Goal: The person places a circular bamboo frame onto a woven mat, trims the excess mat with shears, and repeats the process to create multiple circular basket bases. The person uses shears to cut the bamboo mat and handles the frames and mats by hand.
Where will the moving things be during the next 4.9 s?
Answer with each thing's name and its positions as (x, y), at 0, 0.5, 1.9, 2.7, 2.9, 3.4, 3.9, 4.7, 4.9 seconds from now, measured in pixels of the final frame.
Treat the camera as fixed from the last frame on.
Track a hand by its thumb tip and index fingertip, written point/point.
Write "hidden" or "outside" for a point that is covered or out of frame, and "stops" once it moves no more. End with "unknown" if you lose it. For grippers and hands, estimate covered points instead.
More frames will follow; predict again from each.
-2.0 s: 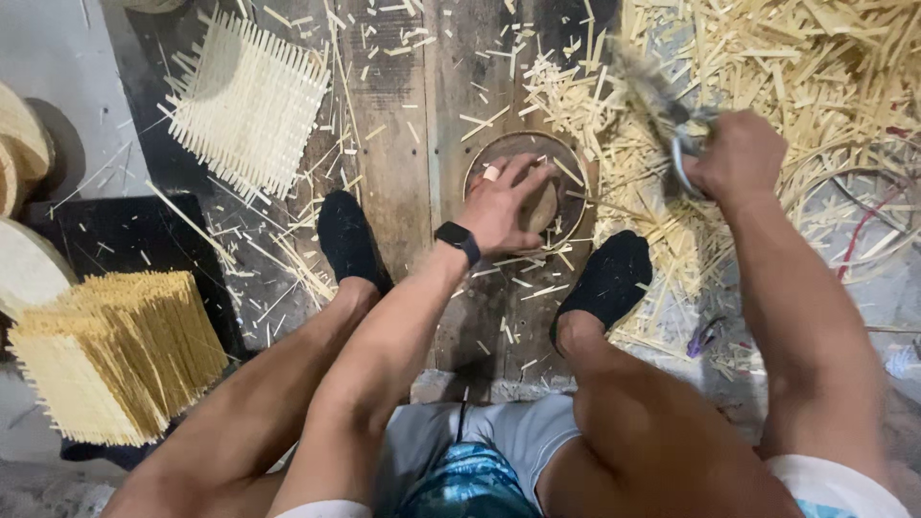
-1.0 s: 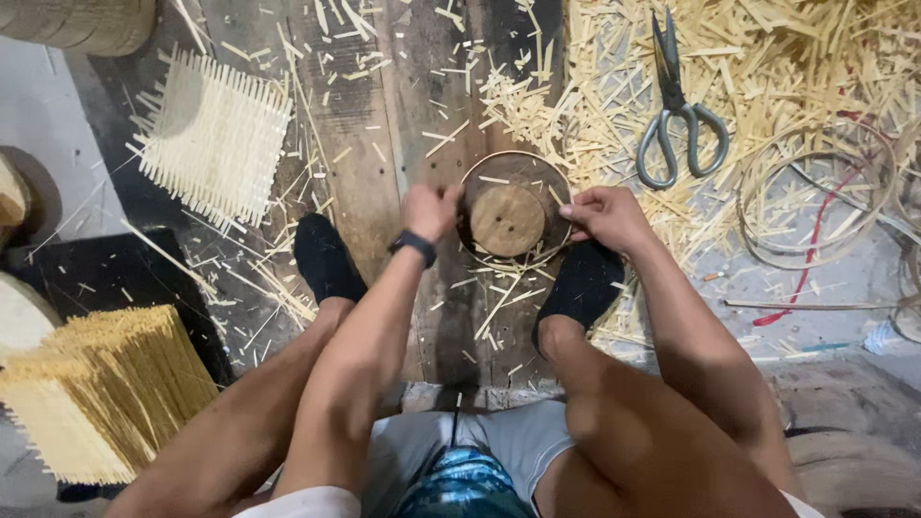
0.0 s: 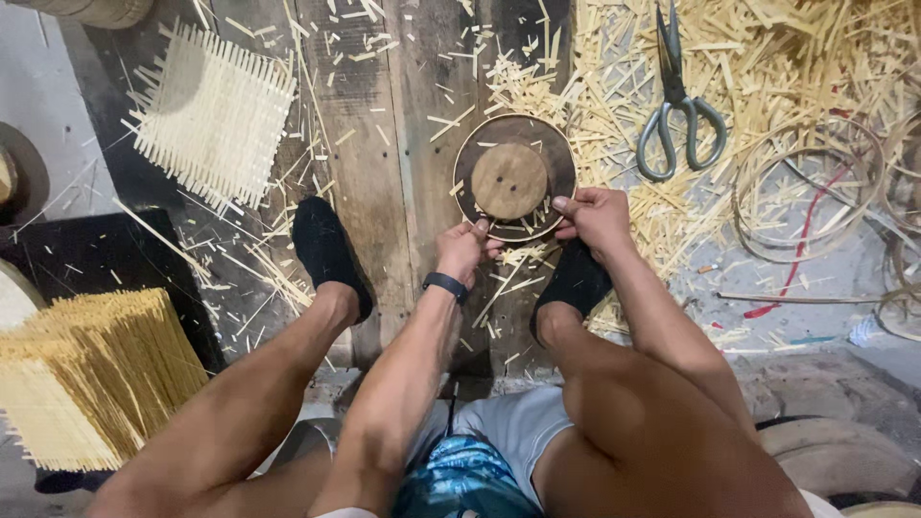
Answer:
round dark wooden mold: (512, 178) (515, 175) (553, 184) (492, 172) (475, 171) (484, 174) hidden hidden hidden
round woven basket base: (514, 178) (513, 177) (461, 192) hidden hidden hidden hidden hidden hidden
square woven bamboo mat: (214, 115) (214, 115) (214, 115) (214, 115) (214, 115) (200, 116) (368, 125) (465, 158) (471, 159)
left hand: (483, 219)/(491, 226) (482, 221)/(488, 220) (412, 198)/(408, 199) (441, 162)/(449, 161) (344, 145)/(340, 133) (262, 165)/(258, 170) (372, 213)/(379, 192) (416, 178)/(410, 168) (417, 179)/(413, 171)
right hand: (556, 201)/(559, 208) (580, 179)/(578, 185) (564, 214)/(575, 156) (536, 178)/(513, 182) (511, 191)/(505, 193) (532, 229)/(526, 230) (554, 166)/(521, 176) (531, 167)/(537, 160) (545, 164)/(554, 150)

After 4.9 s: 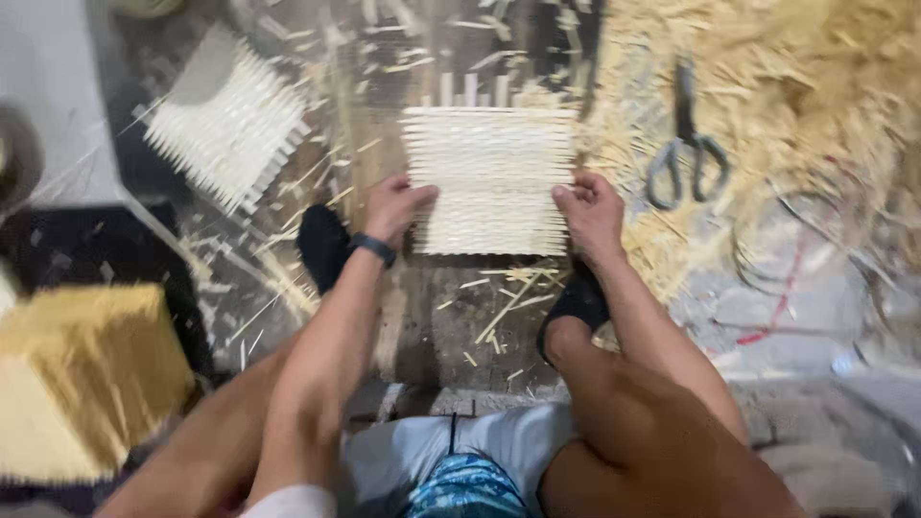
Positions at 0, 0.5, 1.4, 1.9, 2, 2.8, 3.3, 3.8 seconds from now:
thin bamboo hoop: (799, 227) (819, 218) (547, 262) (532, 263) (527, 262) (515, 237) (497, 195) (492, 188)
left hand: (431, 192)/(424, 184) (388, 171)/(364, 156) (439, 197)/(468, 223) (447, 198)/(449, 235) (445, 201)/(449, 238) (419, 199)/(427, 235) (423, 178)/(429, 174) (433, 187)/(428, 175)
right hand: (560, 190)/(568, 177) (753, 260)/(772, 253) (684, 194)/(637, 211) (625, 183)/(638, 227) (636, 185)/(609, 224) (630, 182)/(629, 232) (571, 182)/(577, 177) (557, 181)/(563, 171)

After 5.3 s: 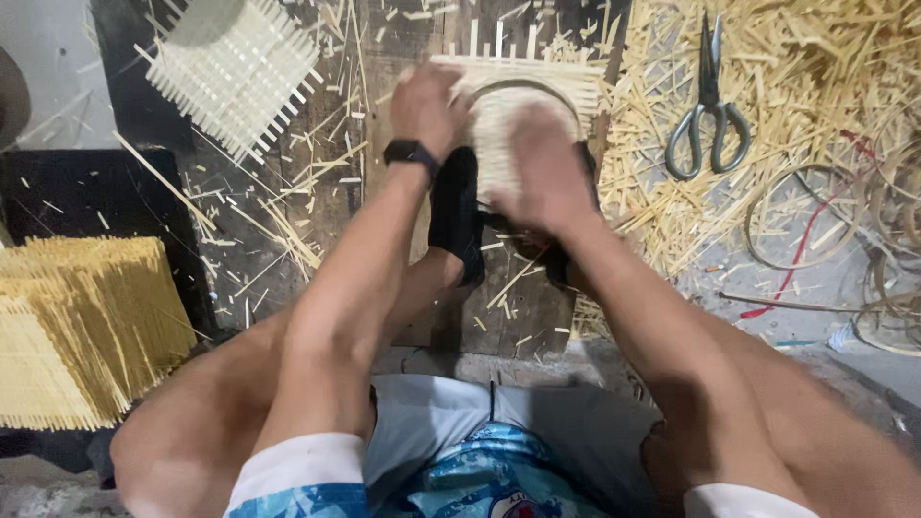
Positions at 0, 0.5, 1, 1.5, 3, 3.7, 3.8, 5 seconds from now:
large metal shears: (708, 104) (708, 104) (708, 104) (708, 104) (708, 104) (708, 104) (692, 109) (626, 181)
round dark wooden mold: hidden hidden hidden hidden (534, 182) (539, 163) (537, 162) (518, 152)
square woven bamboo mat: (515, 132) (525, 127) (514, 146) (511, 140) (539, 177) (539, 161) (539, 159) (520, 149)
thin bamboo hoop: (518, 147) (517, 135) (515, 144) (511, 141) (537, 182) (539, 165) (537, 162) (517, 155)
left hand: (466, 97)/(458, 82) (504, 63)/(504, 64) (506, 78)/(495, 85) (465, 107)/(445, 106) (446, 193)/(448, 181) (549, 186)/(500, 136) (572, 193)/(524, 123) (554, 192)/(510, 116)
right hand: (496, 188)/(521, 124) (485, 188)/(486, 149) (538, 70)/(532, 79) (474, 65)/(501, 70) (505, 222)/(516, 145) (615, 133)/(647, 113) (658, 148)/(705, 128) (609, 199)/(651, 178)

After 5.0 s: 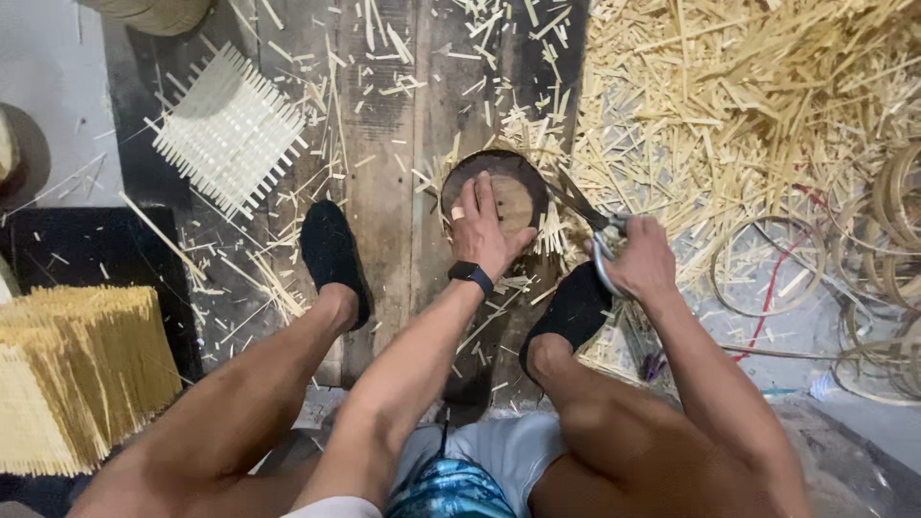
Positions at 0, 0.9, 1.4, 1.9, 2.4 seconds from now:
large metal shears: (597, 223) (579, 197) (573, 191) (577, 216) (586, 202)
round dark wooden mold: (494, 200) (513, 210) (509, 211) stops
square woven bamboo mat: (497, 197) (513, 210) (508, 212) stops
thin bamboo hoop: (494, 203) (513, 211) stops
left hand: (530, 235)/(484, 170) (499, 260)/(532, 189) (519, 253)/(503, 177) (519, 254)/(507, 177) (502, 264)/(525, 191)
right hand: (584, 240)/(624, 220) (592, 217)/(621, 204) (597, 214)/(620, 208) (579, 238)/(616, 225) (602, 218)/(627, 220)

